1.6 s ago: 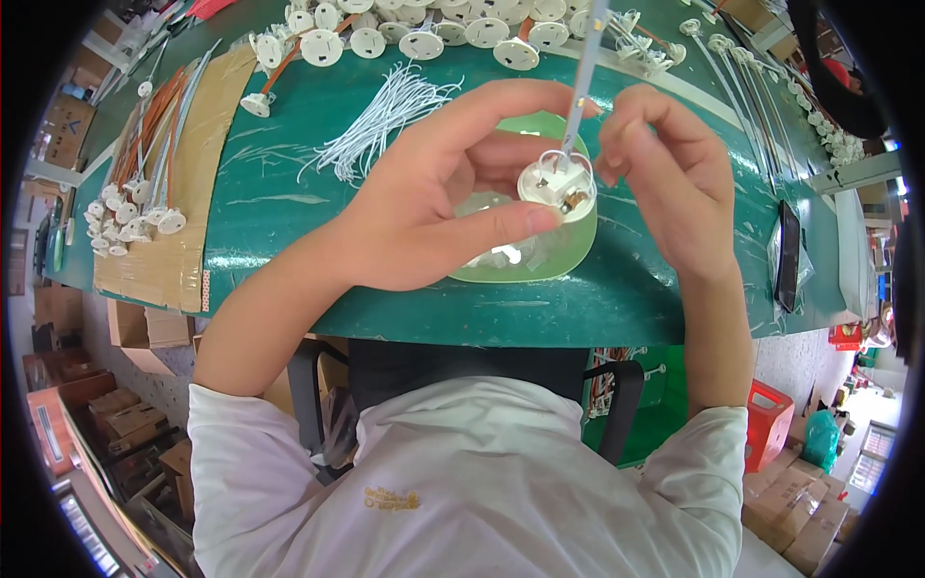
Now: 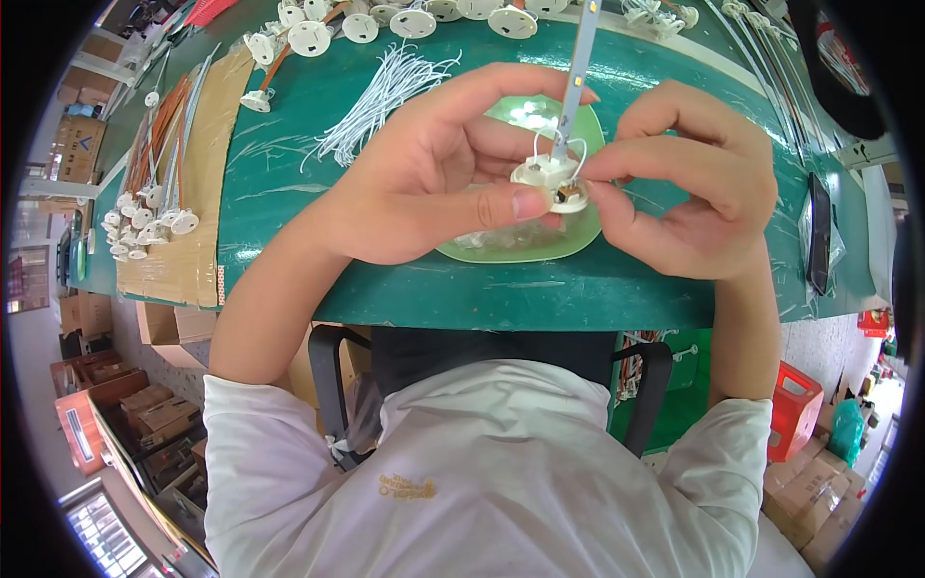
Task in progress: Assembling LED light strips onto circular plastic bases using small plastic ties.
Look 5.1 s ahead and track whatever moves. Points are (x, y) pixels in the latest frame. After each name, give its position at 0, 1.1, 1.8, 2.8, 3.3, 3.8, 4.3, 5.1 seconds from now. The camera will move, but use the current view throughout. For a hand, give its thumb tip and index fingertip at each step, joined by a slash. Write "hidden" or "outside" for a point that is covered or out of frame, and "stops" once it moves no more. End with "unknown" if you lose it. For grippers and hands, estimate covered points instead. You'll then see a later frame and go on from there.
LED strip on round white base: (554, 176) (555, 199) (507, 103) (463, 42) (464, 59) (463, 58) (470, 55) (464, 61)
left hand: (541, 201)/(573, 77) (534, 225)/(574, 91) (495, 144)/(516, 12) (458, 55)/(464, 8) (480, 92)/(457, 12) (479, 85)/(458, 20) (486, 89)/(464, 23) (473, 88)/(460, 16)
right hand: (607, 183)/(596, 161) (621, 191)/(605, 165) (561, 185)/(550, 144) (539, 167)/(521, 146) (549, 116)/(542, 98) (525, 186)/(515, 170) (552, 208)/(535, 191) (565, 117)/(543, 103)

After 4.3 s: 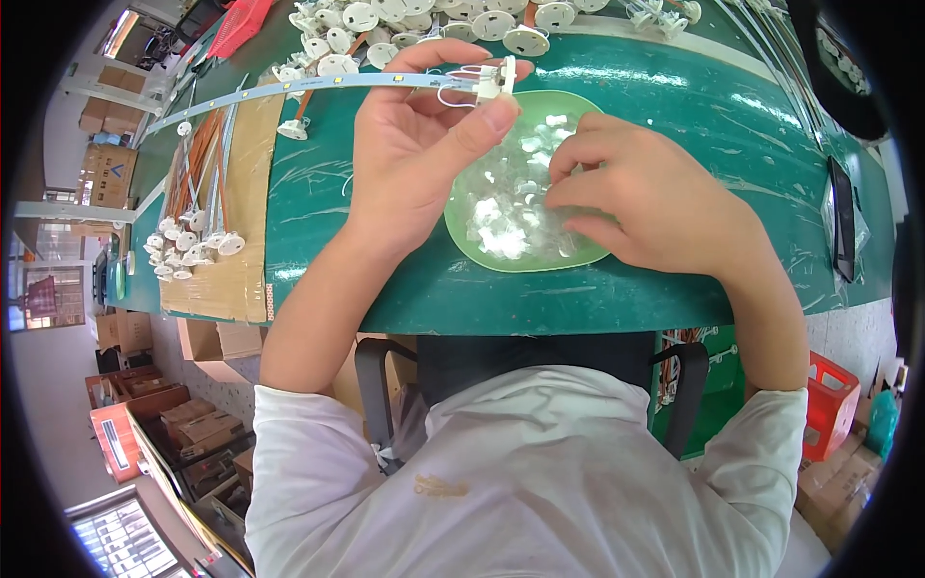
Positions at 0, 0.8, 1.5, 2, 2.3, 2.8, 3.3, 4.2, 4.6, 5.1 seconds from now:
LED strip on round white base: (488, 81) (483, 88) (512, 124) (504, 136) (497, 125) (509, 125) (499, 91) (162, 230) hidden hidden
left hand: (507, 112)/(479, 50) (494, 114)/(475, 45) (536, 168)/(524, 70) (516, 189)/(523, 81) (526, 168)/(509, 70) (526, 169)/(510, 75) (506, 130)/(504, 54) (189, 249)/(180, 250) (194, 234)/(182, 228) (400, 67)/(365, 75)
right hand: (580, 217)/(562, 201) (580, 131)/(559, 120) (563, 148)/(553, 135) (563, 176)/(553, 156) (556, 150)/(556, 137) (554, 146)/(554, 135) (556, 131)/(562, 98) (593, 82)/(595, 65) (569, 99)/(568, 53) (593, 89)/(573, 60)

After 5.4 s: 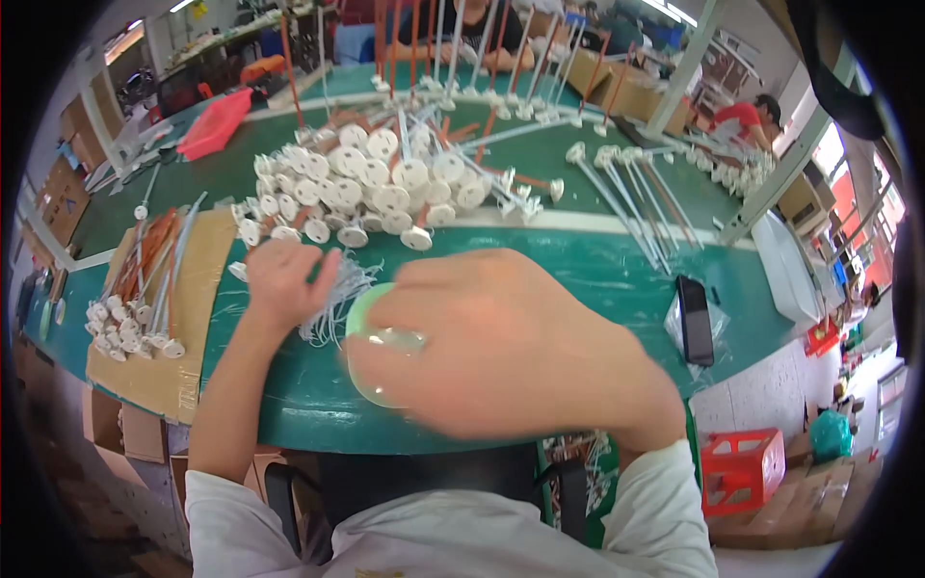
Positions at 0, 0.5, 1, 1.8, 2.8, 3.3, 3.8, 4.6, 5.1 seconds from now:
LED strip on round white base: hidden hidden hidden (394, 336) (405, 319) (408, 310) (417, 321) (414, 314) (396, 275)
left hand: (341, 254)/(321, 266) (348, 262)/(334, 267) (346, 266)/(324, 287) (413, 356)/(411, 313) (402, 340)/(410, 301) (384, 325)/(408, 300) (408, 345)/(424, 306) (406, 339)/(418, 272) (393, 303)/(379, 241)
right hand: (411, 366)/(406, 353) (456, 131)/(462, 104) (421, 184)/(404, 166) (421, 343)/(407, 334) (431, 326)/(418, 308) (427, 314)/(419, 294) (433, 330)/(424, 306) (433, 326)/(427, 308) (417, 384)/(394, 356)

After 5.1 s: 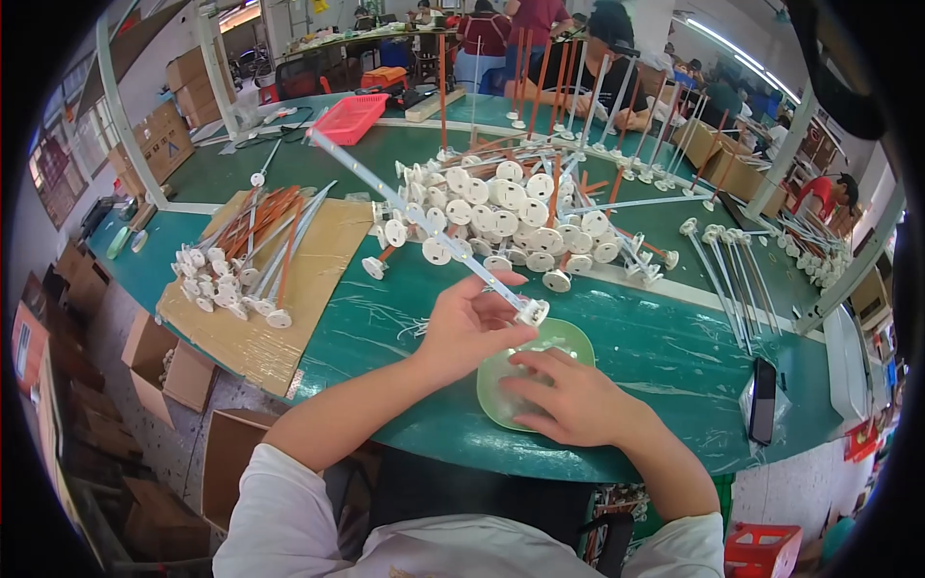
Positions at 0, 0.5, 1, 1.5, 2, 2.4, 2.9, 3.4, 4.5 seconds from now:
LED strip on round white base: (530, 311) (532, 325) (534, 330) (538, 355) (532, 340) (531, 336) (524, 337) stops
left hand: (523, 335)/(520, 277) (529, 354)/(528, 302) (532, 360)/(532, 314) (532, 385)/(544, 332) (530, 370)/(533, 321) (530, 365)/(532, 317) (523, 364)/(526, 318) stops
right hand: (524, 411)/(512, 383) (537, 400)/(524, 389) (546, 373)/(543, 366) (564, 341)/(562, 332) (565, 347)/(564, 342) (552, 355)/(551, 351) (541, 359)/(542, 351) (542, 367)/(543, 355) (543, 358)/(542, 352)

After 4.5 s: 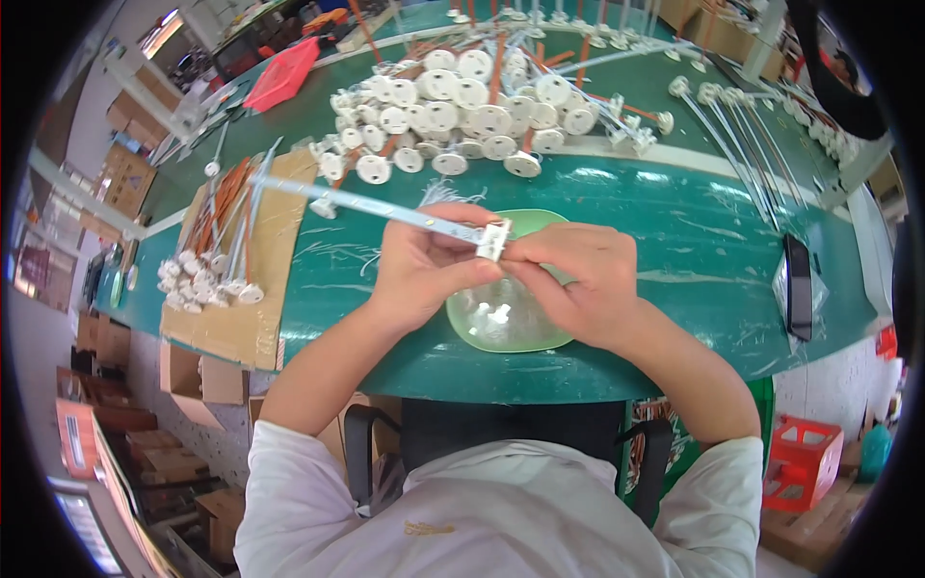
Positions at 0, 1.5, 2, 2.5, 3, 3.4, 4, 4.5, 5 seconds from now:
orange-backed LED strip on round white base: hidden hidden hidden (480, 21) outside (569, 14) (590, 69) (622, 89) (609, 99)
left hand: (496, 273)/(492, 214) (433, 68)/(418, 64) (502, 65)/(503, 58) (499, 27)/(482, 14) outside (570, 54)/outside (557, 94)/(526, 43) (568, 96)/(579, 35) (574, 115)/(567, 58)
right hand: (523, 264)/(518, 256) (526, 277)/(524, 273) (533, 268)/(532, 265) (525, 271)/(523, 268) (522, 276)/(521, 272) (522, 276)/(522, 272) (522, 283)/(524, 275) stops

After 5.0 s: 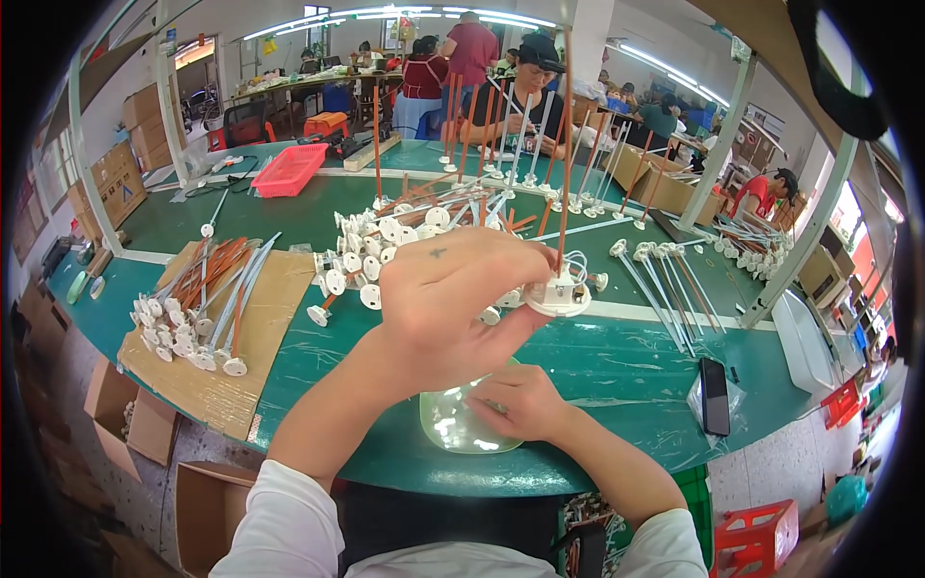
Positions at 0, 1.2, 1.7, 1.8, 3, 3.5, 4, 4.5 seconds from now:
left hand: (538, 295)/(543, 272) (531, 309)/(552, 277) (544, 285)/(555, 273) (546, 290)/(558, 279) (543, 300)/(551, 288) (543, 304)/(554, 291) (542, 302)/(546, 292) (543, 305)/(555, 294)
right hand: (476, 406)/(477, 399) (475, 405)/(477, 399) (855, 345)/(771, 406) (852, 379)/(737, 435) (783, 433)/(681, 437) (775, 439)/(678, 435) (734, 488)/(646, 453) (740, 461)/(657, 434)

